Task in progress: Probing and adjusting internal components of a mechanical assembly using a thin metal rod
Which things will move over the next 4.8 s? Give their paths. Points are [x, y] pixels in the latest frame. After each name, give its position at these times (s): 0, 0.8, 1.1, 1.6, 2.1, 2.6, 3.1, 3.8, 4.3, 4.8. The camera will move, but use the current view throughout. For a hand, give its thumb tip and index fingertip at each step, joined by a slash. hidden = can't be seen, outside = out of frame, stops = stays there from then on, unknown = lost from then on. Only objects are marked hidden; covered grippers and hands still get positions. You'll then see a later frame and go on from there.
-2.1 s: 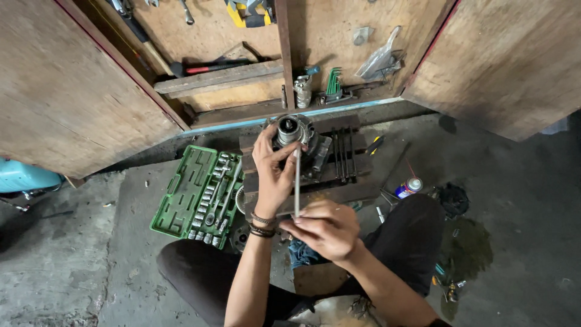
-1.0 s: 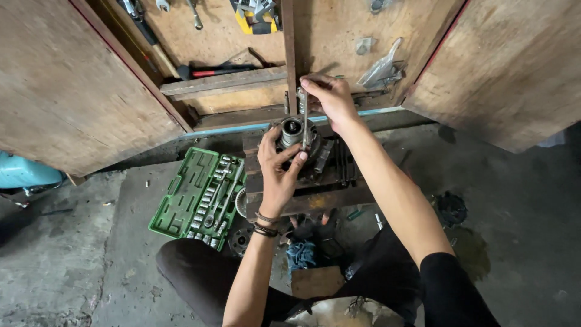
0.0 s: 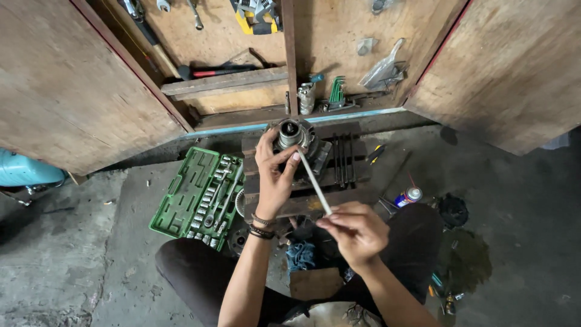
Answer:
thin metal rod: [315, 184] [319, 186] [337, 134] [304, 118] [322, 119] [320, 179] [297, 184] [302, 180] [297, 178] [304, 181]
right hand: [318, 220]/[334, 217] [318, 220]/[330, 218] [370, 116]/[369, 121] [302, 80]/[305, 80] [348, 88]/[352, 76] [325, 211]/[339, 210] [286, 222]/[290, 222] [286, 218]/[297, 215] [279, 220]/[284, 220] [291, 220]/[301, 218]

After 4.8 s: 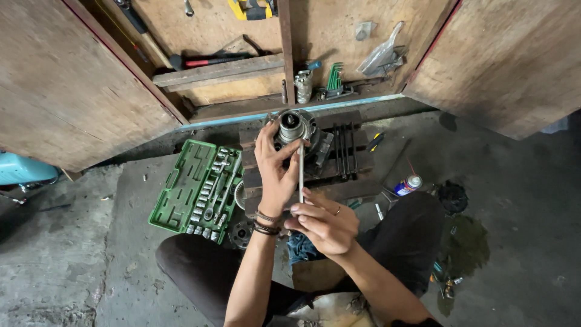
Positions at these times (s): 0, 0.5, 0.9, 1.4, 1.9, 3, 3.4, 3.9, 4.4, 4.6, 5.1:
thin metal rod: [301, 175] [341, 137] [303, 112] [303, 107] [333, 145] [311, 174] [342, 152] [306, 114] [302, 105] [324, 118] [325, 167]
right hand: [289, 215]/[299, 212] [381, 132]/[383, 130] [306, 76]/[308, 71] [306, 67]/[308, 66] [354, 145]/[371, 151] [307, 214]/[314, 206] [385, 154]/[376, 146] [306, 71]/[302, 71] [309, 61]/[307, 64] [357, 88]/[354, 92] [341, 195]/[353, 190]

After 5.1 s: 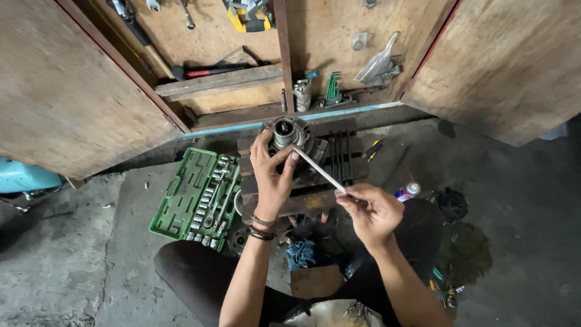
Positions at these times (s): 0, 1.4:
thin metal rod: [320, 171] [296, 186]
right hand: [337, 198]/[348, 193] [283, 204]/[289, 193]

